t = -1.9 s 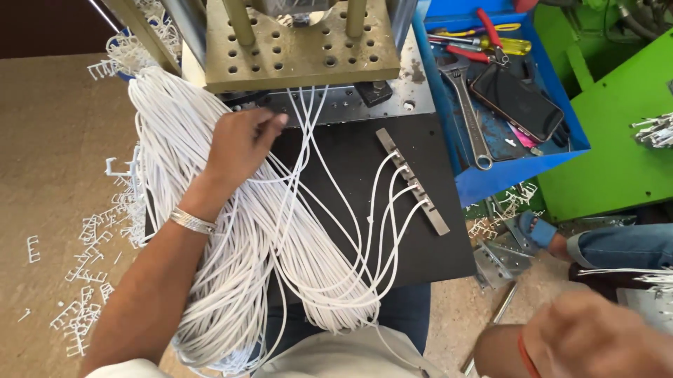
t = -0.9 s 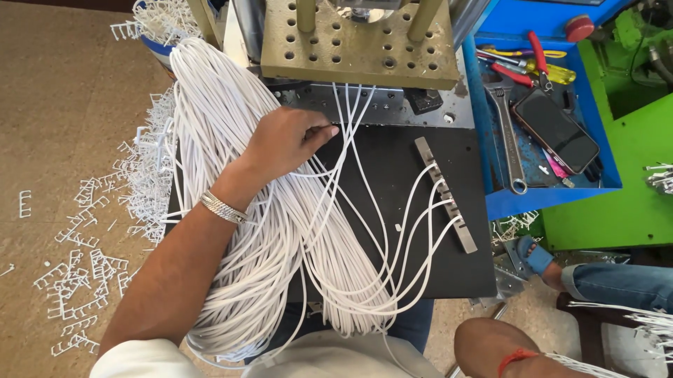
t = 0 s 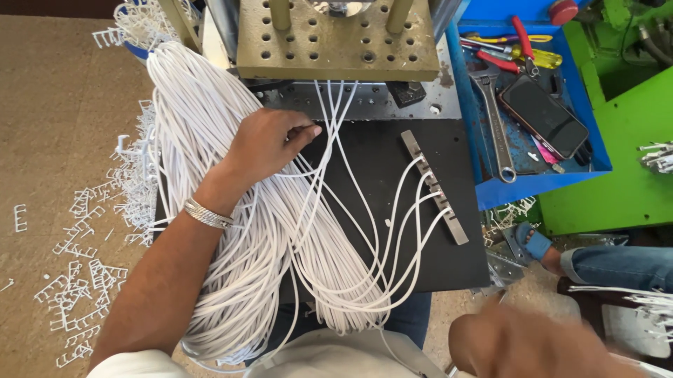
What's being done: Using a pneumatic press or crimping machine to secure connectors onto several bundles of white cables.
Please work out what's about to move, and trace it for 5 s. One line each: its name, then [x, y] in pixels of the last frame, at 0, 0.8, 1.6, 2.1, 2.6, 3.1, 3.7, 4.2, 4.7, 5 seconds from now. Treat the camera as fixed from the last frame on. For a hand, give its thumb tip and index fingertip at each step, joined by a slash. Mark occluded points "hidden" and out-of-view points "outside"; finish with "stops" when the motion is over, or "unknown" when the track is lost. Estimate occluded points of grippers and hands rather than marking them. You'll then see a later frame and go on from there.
slotted metal jig bar: [434, 187] [434, 187] [434, 187] [434, 187] [434, 187] [434, 187] [434, 187] [423, 191] [432, 187] [425, 141]
slotted metal jig bar: hidden hidden hidden [320, 39] [344, 48] [400, 97] [433, 165] stops
bunch of four white cables: [332, 134] [333, 125] [339, 117] [345, 120] [338, 121] [221, 250] [219, 291] [219, 280] [218, 238] hidden
bunch of four white cables: [407, 229] [407, 229] [407, 229] [407, 229] [407, 229] [407, 229] [407, 229] [407, 229] [405, 229] [405, 203]
left hand: [317, 132]/[308, 131] [342, 104]/[335, 102] [348, 122]/[331, 115] [352, 127]/[339, 118] [348, 124]/[353, 118] [183, 225]/[204, 228] [221, 351]/[231, 291] outside [281, 264]/[291, 221] [407, 203]/[395, 203]
right hand: [497, 289]/[490, 289] [440, 134]/[444, 127] [360, 59]/[358, 47] [372, 130]/[360, 88] [371, 21]/[373, 7] [440, 124]/[447, 129] [438, 221]/[454, 200] [442, 226]/[453, 206] [453, 213]/[457, 206] [461, 162]/[454, 151]

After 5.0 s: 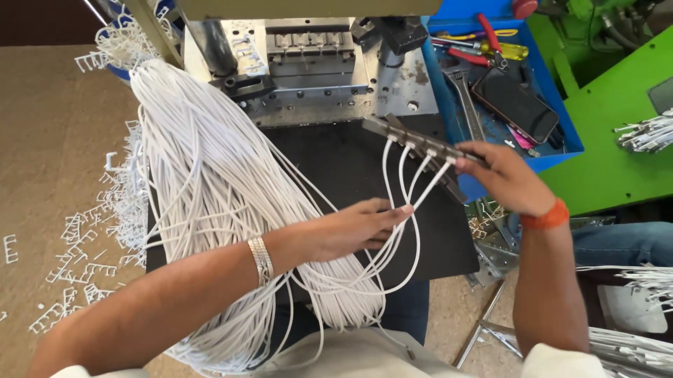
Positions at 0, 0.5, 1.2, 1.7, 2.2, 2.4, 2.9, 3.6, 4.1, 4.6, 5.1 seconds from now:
slotted metal jig bar: [421, 142] [336, 54] [332, 47] [328, 47] [330, 46] [332, 44] [331, 47] [328, 49] stops
bunch of four white cables: [403, 205] [355, 124] [352, 123] [351, 124] [349, 128] [349, 133] [360, 139] [351, 132] [348, 128] stops
left hand: [405, 206]/[393, 208] [358, 102]/[367, 123] [322, 63]/[306, 64] [309, 67]/[307, 64] [330, 76]/[323, 51] stops
right hand: [457, 165]/[450, 154] [376, 60]/[374, 50] [359, 49]/[359, 45] [373, 65]/[372, 42] [365, 86]/[369, 77] [360, 129]/[369, 124] [414, 75]/[417, 79] [359, 64]/[363, 62] [352, 64]/[357, 68] [359, 51]/[362, 47] [359, 53]/[364, 53]

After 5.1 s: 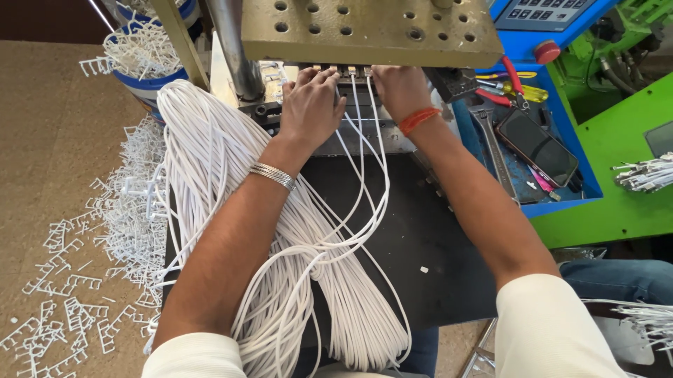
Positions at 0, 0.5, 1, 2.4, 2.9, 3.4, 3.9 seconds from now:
left hand: [342, 101]/[335, 72] [334, 98]/[328, 78] [343, 101]/[335, 73] [380, 91]/[378, 69] [324, 39]/[324, 34] [311, 50]/[308, 44] unknown
right hand: [373, 73]/[377, 73] [372, 58]/[370, 49] [354, 61]/[355, 50] [443, 267]/[443, 259] [445, 267]/[446, 260] [448, 266]/[450, 260] [445, 277]/[445, 271]

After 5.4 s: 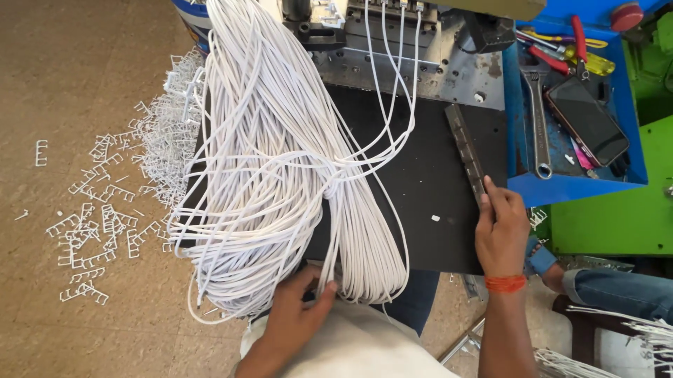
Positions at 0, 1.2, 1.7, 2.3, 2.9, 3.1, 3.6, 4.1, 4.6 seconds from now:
slotted metal jig bar: [468, 155] [477, 149] [475, 102] [475, 102] [491, 140] [492, 139] [494, 137] [482, 110] [497, 145]
bunch of four white cables: [329, 271] [478, 242] [486, 229] [487, 220] [472, 217] [469, 217] [469, 216] [469, 216] [459, 219]
left hand: [332, 285]/[330, 282] [445, 263]/[427, 253] [551, 153]/[553, 144] [528, 141]/[538, 148] [468, 101]/[467, 103] [462, 107]/[460, 109] [466, 113]/[463, 115] [539, 147]/[549, 142] [474, 128]/[474, 128]
right hand: [483, 199]/[487, 180] [532, 221]/[492, 204] [513, 210]/[480, 199] [518, 197]/[488, 195] [522, 196]/[488, 196] [522, 197]/[488, 195] [520, 199]/[489, 190] [514, 197]/[497, 175] [526, 197]/[489, 188]

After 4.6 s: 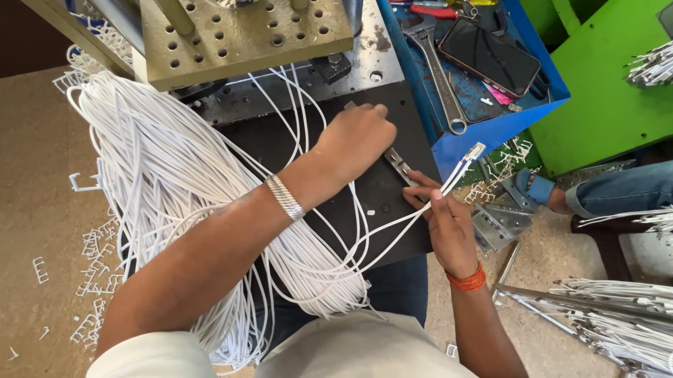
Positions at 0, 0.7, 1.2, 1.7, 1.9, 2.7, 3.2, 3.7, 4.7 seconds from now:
slotted metal jig bar: [391, 155] [396, 163] [389, 153] [389, 154] [391, 154] [374, 135] [388, 162] [386, 156] [387, 152]
bunch of four white cables: [301, 121] [301, 121] [301, 121] [301, 121] [301, 121] [301, 121] [284, 135] [288, 125] [274, 122]
bunch of four white cables: [394, 226] [391, 225] [370, 232] [357, 223] [355, 224] [354, 236] [357, 208] stops
left hand: [374, 140]/[374, 140] [428, 127]/[430, 110] [399, 162]/[399, 159] [442, 149]/[447, 144] [405, 169]/[403, 167] [411, 198]/[406, 188] [287, 118]/[258, 130] [289, 79]/[298, 81] [287, 86]/[299, 88]
right hand: [438, 191]/[409, 190] [442, 194]/[421, 186] [434, 197]/[408, 208] [422, 201]/[397, 207] [428, 198]/[401, 210] [419, 202]/[403, 212] [408, 203]/[415, 184] [408, 196]/[414, 178] [411, 191]/[415, 177]

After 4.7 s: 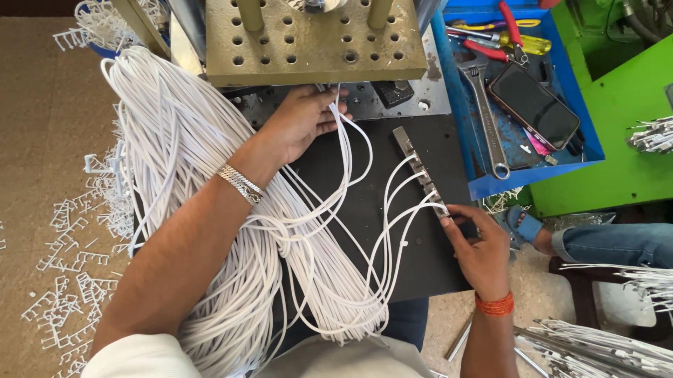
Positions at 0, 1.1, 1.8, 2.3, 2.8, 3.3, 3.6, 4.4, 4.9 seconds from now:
slotted metal jig bar: hidden hidden hidden hidden [303, 42] [303, 42] [327, 45] [441, 125] [449, 177]
slotted metal jig bar: [423, 176] [424, 178] [431, 191] [431, 191] [431, 191] [431, 191] [431, 191] [431, 191] [433, 176]
bunch of four white cables: [345, 136] [345, 136] [347, 131] [345, 131] [346, 133] [343, 117] [349, 132] [109, 322] [208, 292]
white comb-shaped plastic sprue: hidden hidden hidden hidden [310, 43] [157, 111] hidden hidden hidden
left hand: [333, 91]/[344, 95] [336, 91]/[346, 96] [341, 96]/[352, 101] [342, 98]/[352, 104] [343, 97]/[352, 105] [352, 102]/[349, 114] [344, 99]/[357, 106] outside/[52, 331] [233, 315]/[245, 284]
right hand: [444, 220]/[449, 206] [449, 222]/[451, 207] [382, 83]/[377, 59] [360, 51]/[356, 41] [353, 56]/[350, 47] [324, 167]/[307, 115] [358, 23]/[357, 9] [470, 144]/[480, 148] [445, 221]/[461, 202]

